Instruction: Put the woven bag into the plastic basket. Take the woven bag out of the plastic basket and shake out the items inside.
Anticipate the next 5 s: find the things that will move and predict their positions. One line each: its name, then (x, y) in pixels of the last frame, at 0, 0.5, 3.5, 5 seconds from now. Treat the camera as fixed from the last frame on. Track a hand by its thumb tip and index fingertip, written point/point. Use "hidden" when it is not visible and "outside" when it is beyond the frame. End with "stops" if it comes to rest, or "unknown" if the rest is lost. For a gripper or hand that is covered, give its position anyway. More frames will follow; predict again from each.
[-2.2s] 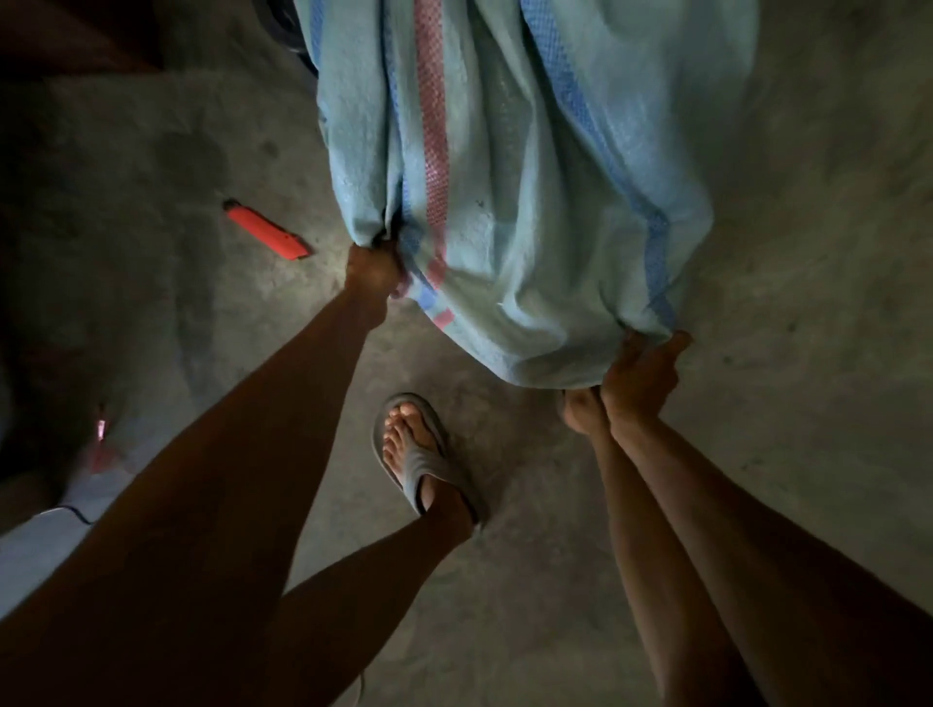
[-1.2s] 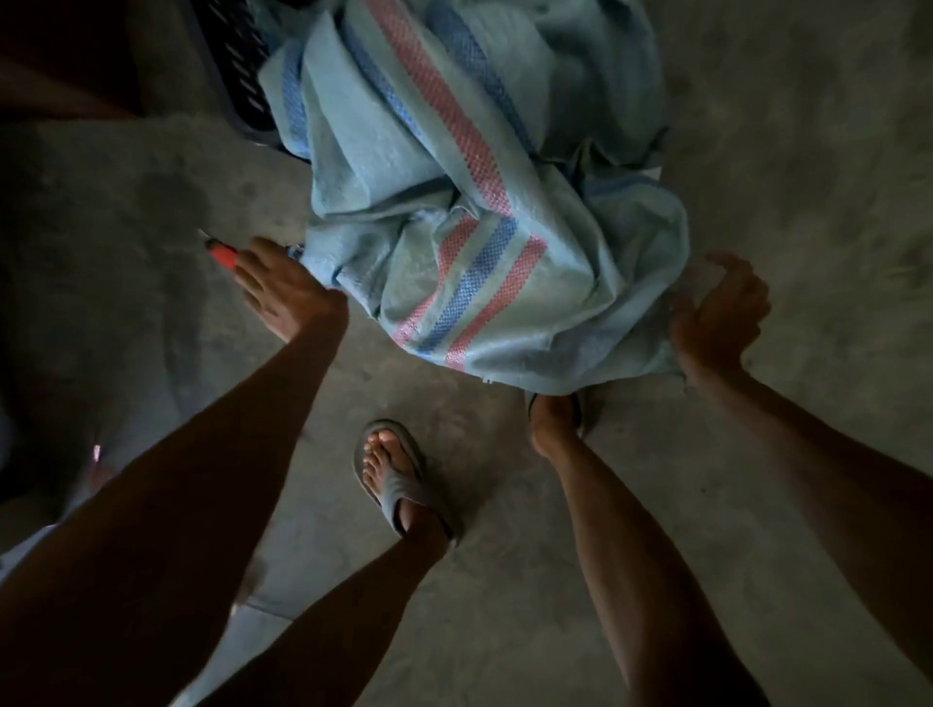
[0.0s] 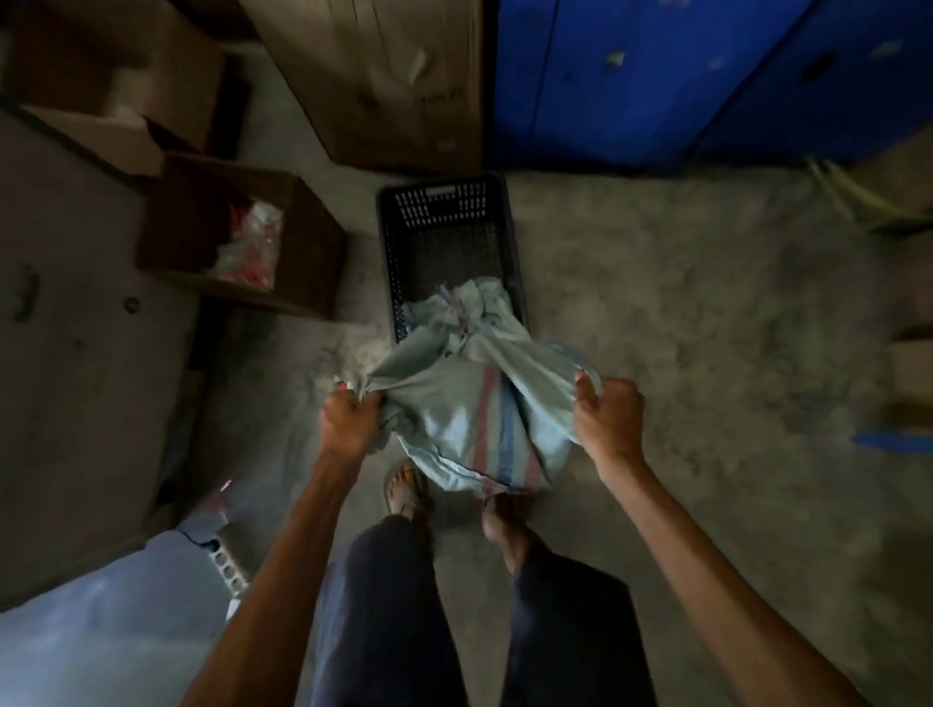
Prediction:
light blue striped woven bag: (474, 394) (424, 250) outside outside
left hand: (375, 391)/(380, 414) (284, 195)/(265, 224) unknown
right hand: (580, 373)/(583, 406) (581, 37)/(588, 74) unknown

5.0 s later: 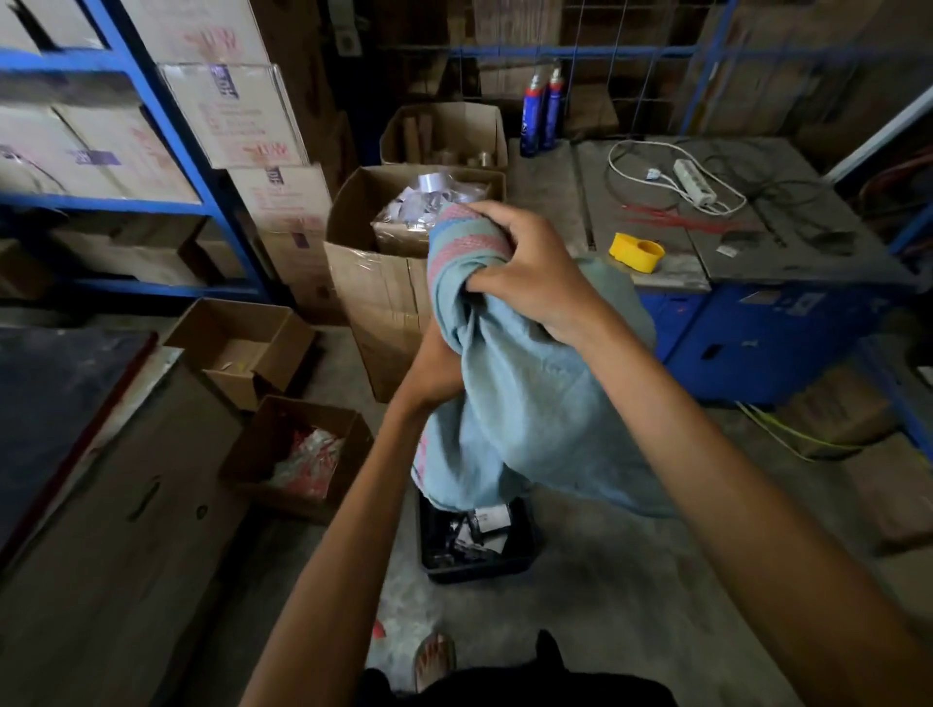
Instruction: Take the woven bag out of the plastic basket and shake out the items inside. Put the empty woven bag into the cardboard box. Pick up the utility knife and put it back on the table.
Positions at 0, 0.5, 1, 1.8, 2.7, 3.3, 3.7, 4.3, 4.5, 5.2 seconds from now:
light blue striped woven bag: (518, 372) (461, 324) (511, 369) (393, 368) (244, 426) (319, 470) (308, 460) (306, 427) stops
red utility knife: (378, 630) (378, 630) (378, 630) (378, 630) (378, 630) (378, 630) (378, 630) (378, 630) (371, 610) (359, 606)
right hand: (459, 287)/(456, 218) (540, 454)/(559, 290) (573, 391)/(568, 316) (410, 379)/(414, 321) (187, 405)/(216, 362) (274, 442)/(291, 433) (280, 446)/(297, 431) (322, 613)/(329, 598) (342, 625)/(354, 616) (340, 632)/(343, 628)

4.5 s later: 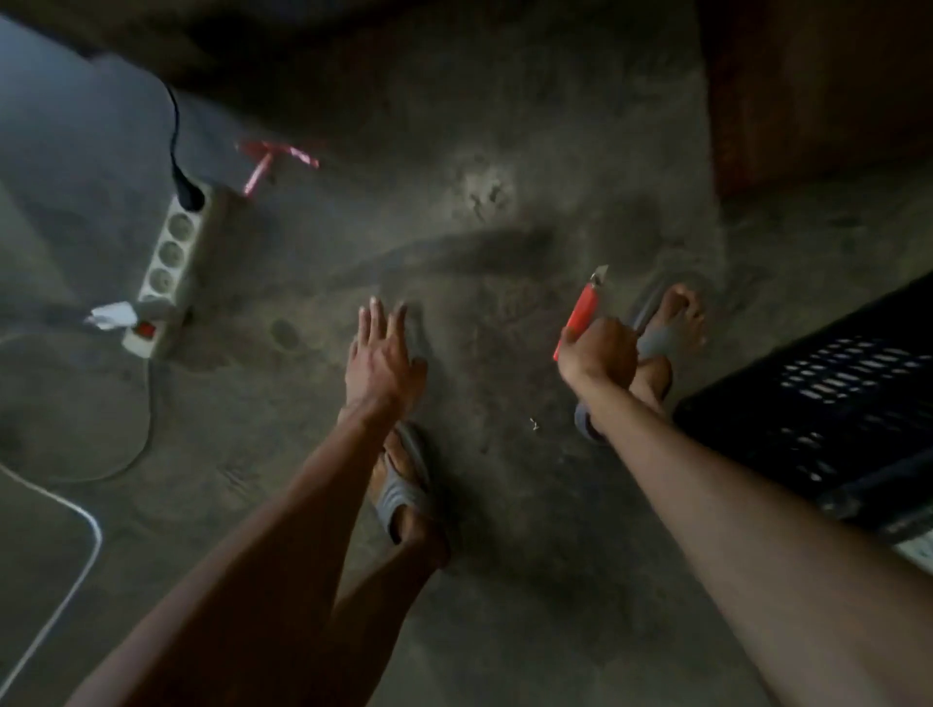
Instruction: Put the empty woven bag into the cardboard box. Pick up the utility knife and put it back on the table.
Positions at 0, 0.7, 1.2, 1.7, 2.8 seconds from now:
red utility knife: (582, 312) (580, 291) hidden hidden hidden
left hand: (423, 360)/(397, 302) (422, 336)/(403, 283) unknown
right hand: (568, 325)/(589, 330) (557, 332)/(562, 326) unknown

